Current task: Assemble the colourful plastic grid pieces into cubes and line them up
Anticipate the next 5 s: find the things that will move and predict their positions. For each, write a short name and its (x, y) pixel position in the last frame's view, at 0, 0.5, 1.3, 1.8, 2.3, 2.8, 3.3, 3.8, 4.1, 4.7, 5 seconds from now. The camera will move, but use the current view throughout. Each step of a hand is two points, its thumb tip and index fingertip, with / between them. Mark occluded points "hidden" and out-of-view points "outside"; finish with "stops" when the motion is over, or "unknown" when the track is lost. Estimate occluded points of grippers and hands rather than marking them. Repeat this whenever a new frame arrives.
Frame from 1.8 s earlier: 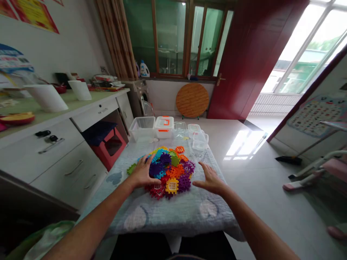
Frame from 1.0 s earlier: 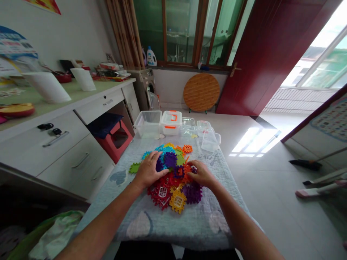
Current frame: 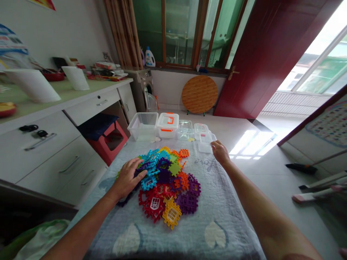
orange grid piece: (184, 153) (184, 153) (188, 162) (190, 170) (196, 168) (194, 170) (205, 169) (204, 170) (206, 171) (209, 167) (211, 165)
left hand: (144, 171)/(144, 162) (144, 170)/(143, 163) (148, 173)/(148, 165) (145, 168)/(143, 160) (178, 153)/(176, 150) (174, 165)/(174, 161) (164, 173)/(164, 164) (128, 168)/(127, 168) (130, 170)/(131, 169) (128, 171)/(128, 170) (128, 172)/(128, 171)
right hand: (213, 147)/(209, 146) (211, 147)/(209, 140) (190, 167)/(188, 163) (197, 173)/(196, 174) (201, 166)/(199, 168) (198, 174)/(193, 166) (210, 165)/(210, 161) (202, 175)/(204, 167) (206, 176)/(205, 164) (210, 173)/(208, 164) (214, 171)/(210, 160)

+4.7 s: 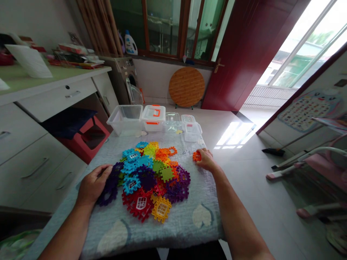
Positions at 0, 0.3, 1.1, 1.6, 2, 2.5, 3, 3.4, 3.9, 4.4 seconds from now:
orange grid frame piece: (172, 151) (172, 151) (172, 151) (172, 151) (172, 151) (172, 151) (168, 152) (172, 151) (172, 151) (183, 144)
right hand: (198, 162)/(196, 154) (201, 160)/(197, 150) (195, 155)/(200, 147) (197, 155)/(199, 150) (196, 153)/(199, 146) (187, 158)/(185, 156) (170, 150)/(167, 151) (183, 150)/(179, 148) (174, 155)/(168, 149) (185, 145)/(183, 147)

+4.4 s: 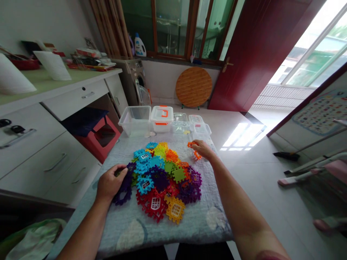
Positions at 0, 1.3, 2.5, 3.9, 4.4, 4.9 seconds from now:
orange grid frame piece: (191, 145) (191, 153) (200, 158) (201, 164) stops
left hand: (126, 169)/(126, 167) (126, 169)/(126, 168) (127, 172)/(127, 169) (121, 170)/(119, 169) stops
right hand: (193, 146)/(191, 148) (193, 159)/(189, 152) (201, 162)/(197, 155) (204, 172)/(198, 162) (205, 172)/(199, 160) (204, 170)/(201, 158)

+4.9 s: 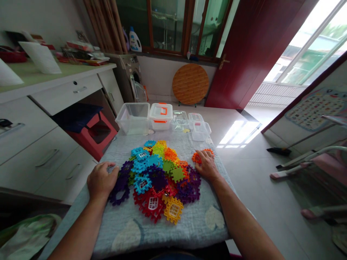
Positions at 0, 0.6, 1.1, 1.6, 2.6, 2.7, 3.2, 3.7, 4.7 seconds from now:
orange grid frame piece: (196, 157) (195, 156) (192, 155) (190, 154) (189, 154) (189, 154) (207, 153) stops
right hand: (198, 163)/(195, 152) (196, 162)/(196, 150) (193, 162)/(195, 150) (202, 164)/(198, 158) (189, 159)/(187, 150) (191, 158)/(188, 149) (209, 159)/(203, 146) (208, 158)/(202, 148) (175, 160)/(166, 159)

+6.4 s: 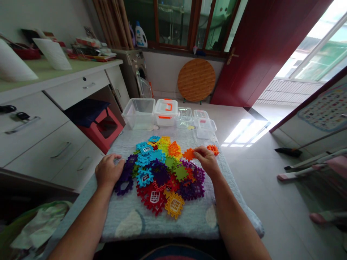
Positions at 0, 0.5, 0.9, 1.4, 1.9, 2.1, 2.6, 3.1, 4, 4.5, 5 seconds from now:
solid orange grid piece: (189, 154) (194, 154) (194, 154) (193, 153) (192, 153) (192, 152) (212, 147) (212, 148) (215, 149) stops
purple grid frame piece: hidden hidden hidden hidden hidden hidden (194, 168) (194, 168) (194, 168) (195, 153) (193, 156)
right hand: (194, 153)/(193, 154) (198, 160)/(194, 155) (196, 160)/(192, 152) (193, 157)/(192, 152) (194, 158)/(191, 149) (193, 159)/(191, 153) (214, 153)/(210, 145) (213, 156)/(208, 147) (195, 167)/(190, 159) (197, 155)/(197, 152) (201, 164)/(197, 161)

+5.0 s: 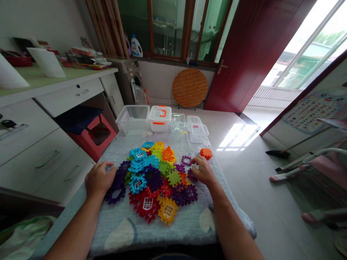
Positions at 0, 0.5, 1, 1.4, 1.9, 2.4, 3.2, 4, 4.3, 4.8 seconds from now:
purple grid frame piece: (187, 160) (187, 160) (187, 160) (187, 160) (186, 160) (186, 160) (190, 152) stops
solid purple grid piece: (192, 174) (193, 166) (195, 166) (194, 164) (191, 163) (188, 161) (191, 151) stops
right hand: (194, 168)/(191, 165) (195, 168)/(194, 170) (192, 170)/(195, 164) (192, 168)/(193, 159) (191, 169)/(191, 157) (188, 165)/(186, 158) (193, 158)/(187, 150) (197, 152)/(191, 142) (196, 158)/(190, 150) (195, 158)/(190, 153)

